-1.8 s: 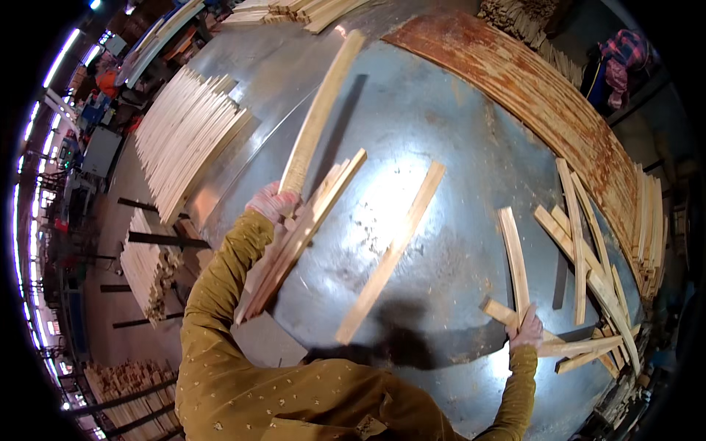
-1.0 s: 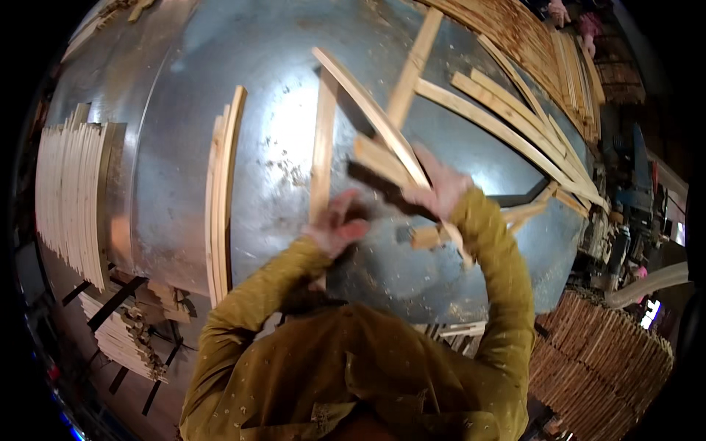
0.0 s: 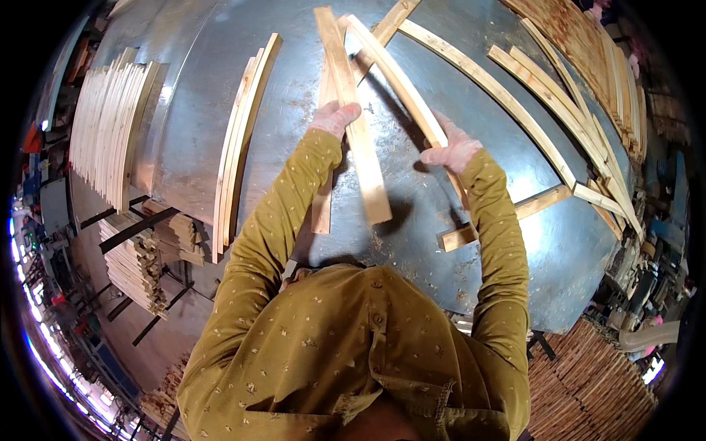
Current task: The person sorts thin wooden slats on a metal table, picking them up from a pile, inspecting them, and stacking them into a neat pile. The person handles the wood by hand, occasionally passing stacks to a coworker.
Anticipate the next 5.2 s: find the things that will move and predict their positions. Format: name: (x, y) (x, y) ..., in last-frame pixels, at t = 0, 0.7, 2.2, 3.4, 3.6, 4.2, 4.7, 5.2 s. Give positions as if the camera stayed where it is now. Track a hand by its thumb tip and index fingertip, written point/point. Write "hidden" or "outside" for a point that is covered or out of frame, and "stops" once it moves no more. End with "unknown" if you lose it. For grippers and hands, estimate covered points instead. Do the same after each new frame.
stack of wooden slats: (324, 138) (324, 138) (323, 115) (304, 146) (312, 124) (303, 134) stops
pale wooden slat: (353, 116) (347, 142) (343, 108) (314, 145) (321, 126) (309, 145) stops
handful of wooden slats: (414, 105) (415, 136) (439, 132) (406, 139) (382, 132) (373, 137) (358, 151) (343, 136)
left hand: (358, 104)/(344, 105) (346, 132)/(344, 118) (336, 185)/(340, 188) (308, 237)/(308, 206) (312, 219)/(295, 186) (365, 238)/(347, 203) (355, 192)/(380, 177) (351, 217)/(348, 201)
right hand: (423, 156)/(433, 111) (436, 88)/(400, 102) (445, 104)/(441, 101) (396, 133)/(406, 117) (357, 135)/(393, 117) (373, 108)/(383, 110) (391, 120)/(386, 117) (393, 165)/(385, 146)

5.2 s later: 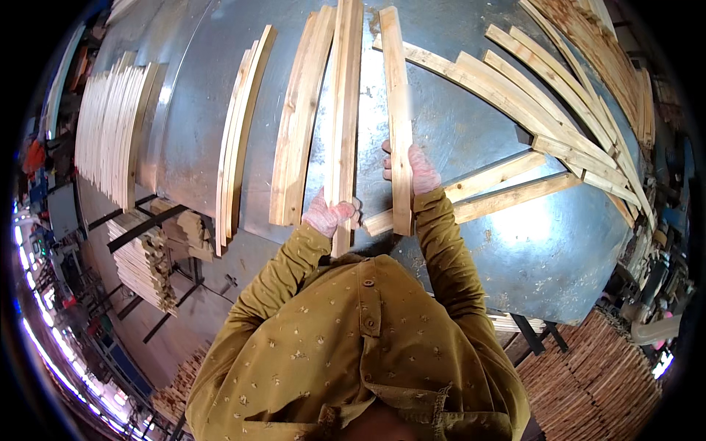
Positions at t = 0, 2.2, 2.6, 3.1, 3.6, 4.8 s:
stack of wooden slats: (296, 116) (296, 116) (310, 102) (270, 116) (269, 119) (271, 137)
pale wooden slat: (399, 121) (380, 75) (374, 90) (291, 110) (291, 110) (308, 112)
pale wooden slat: hidden (470, 38) (470, 38) (398, 20) (382, 37) (290, 89)
left hand: (352, 203)/(350, 187) outside (315, 162)/(299, 125) (288, 158)/(268, 145) (291, 151)/(259, 148) (279, 167)/(262, 154)
right hand: (394, 149)/(387, 131) (381, 159)/(400, 129) (368, 153)/(381, 129) (438, 56)/(457, 37) (455, 91)/(464, 78) (326, 182)/(344, 136)

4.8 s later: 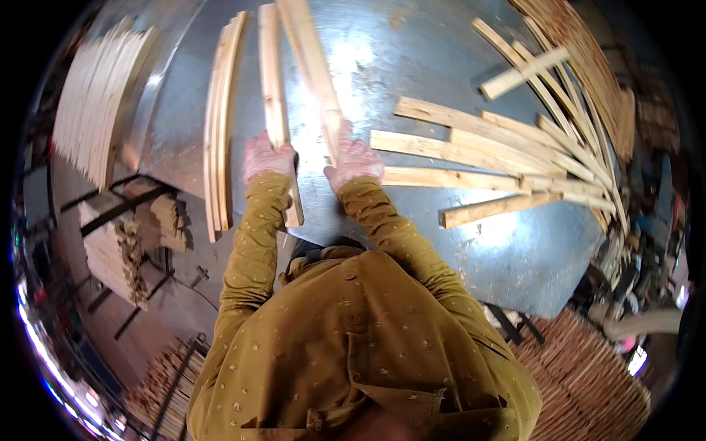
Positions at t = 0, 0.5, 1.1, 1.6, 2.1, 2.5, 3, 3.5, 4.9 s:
stack of wooden slats: (275, 116) (281, 101) (273, 100) (293, 108) (286, 127) (286, 127) (292, 119) (294, 106) (297, 111)
long wooden slat: (480, 127) (480, 127) (480, 127) (441, 69) (379, 83) (345, 127) (329, 103) (319, 82) (313, 78)
pale wooden slat: (458, 180) (462, 185) (455, 148) outside (439, 8) (495, 96) (495, 96) (495, 96) (437, 103)
knotty wooden slat: hidden hidden hidden hidden (460, 92) (474, 143) (549, 86) (334, 93) (324, 101)
left hand: (283, 146)/(264, 132) (291, 163)/(248, 134) (279, 175)/(240, 143) (294, 186)/(255, 155) (373, 154)/(368, 144) (326, 150)/(346, 155) (308, 172)/(289, 155) (302, 182)/(253, 154) (319, 190)/(281, 143)
right hand: (331, 166)/(353, 122) (396, 190)/(407, 160) (437, 155)/(442, 127) (417, 15)/outside (439, 39)/(456, 32) (464, 151)/(480, 109) (534, 77)/(531, 52) (322, 109)/(343, 101) (404, 143)/(425, 137)

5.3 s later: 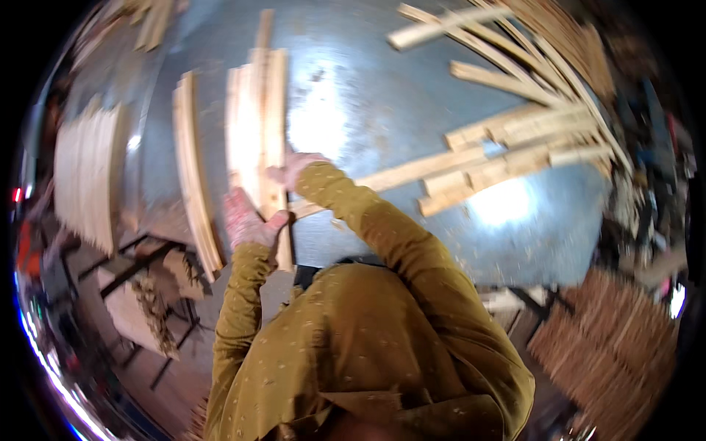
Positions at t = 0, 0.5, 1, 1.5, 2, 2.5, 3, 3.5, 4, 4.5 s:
stack of wooden slats: (254, 154) (256, 153) (261, 162) (261, 162) (252, 147) (239, 142) (225, 153) (225, 153) (252, 149) (263, 159)
long wooden slat: (258, 121) (262, 128) (265, 136) (265, 136) (251, 115) hidden hidden hidden hidden hidden
wide pale wooden slat: (392, 176) (399, 172) (394, 118) (366, 119) outside outside stops
bark-edged wooden slat: hidden hidden hidden hidden hidden (266, 123) (239, 144) (302, 144) (349, 152) (361, 129)
left hand: (282, 216)/(234, 188) (288, 212)/(240, 186) (385, 207)/(384, 198) (369, 183)/(379, 182) (281, 201)/(240, 189) (282, 213)/(241, 199) (247, 221)/(262, 193) (329, 212)/(299, 180) (281, 214)/(235, 191) (318, 191)/(277, 162)
right hand: (273, 171)/(300, 158) (411, 164)/(412, 140) (392, 73)/(398, 75) (378, 152)/(361, 148) outside (259, 42)/(264, 33) (305, 131)/(308, 128) (301, 161)/(300, 139) (345, 188)/(359, 142) (380, 191)/(372, 156)

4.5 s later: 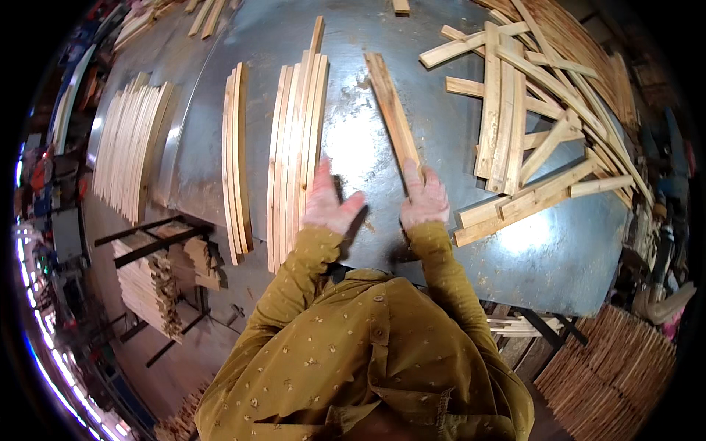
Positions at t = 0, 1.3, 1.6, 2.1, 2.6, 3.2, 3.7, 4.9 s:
stack of wooden slats: (296, 154) (296, 154) (296, 154) (296, 154) (293, 152) (328, 127) (336, 124) (171, 160)
bark-edged wooden slat: (402, 138) (525, 344) (531, 318) hidden hidden hidden hidden hidden
left hand: (356, 191)/(320, 159) (497, 282)/(495, 260) (472, 277)/(469, 255) (477, 299)/(472, 279) (317, 204)/(274, 176) (297, 145)/(316, 140) (335, 158)/(310, 157) (125, 234)/(132, 223)
right hand: (414, 199)/(409, 164) (505, 336)/(505, 342) (514, 318)/(510, 321) (532, 337)/(535, 340) (428, 239)/(431, 223) (336, 148)/(350, 131) (332, 170)/(354, 141) (154, 197)/(180, 171)

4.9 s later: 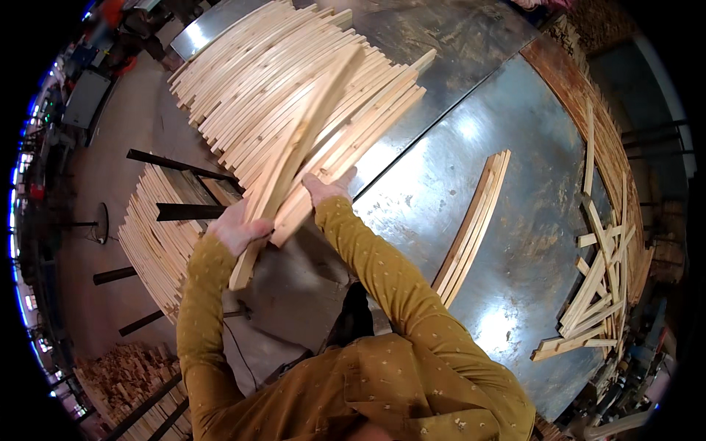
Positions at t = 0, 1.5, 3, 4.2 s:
small bunch of wooden slats: (474, 226) (474, 226) (454, 228) (155, 224)
few wooden slats: (296, 154) (398, 194) (470, 203) hidden
pale wooden slat: hidden (426, 213) (479, 206) hidden
left hand: (273, 221)/(267, 199) (390, 236)/(388, 219) (451, 268)/(430, 224) (180, 224)/(159, 237)
right hand: (309, 181)/(358, 174) (413, 224)/(409, 222) (455, 271)/(456, 256) (314, 294)/(301, 285)

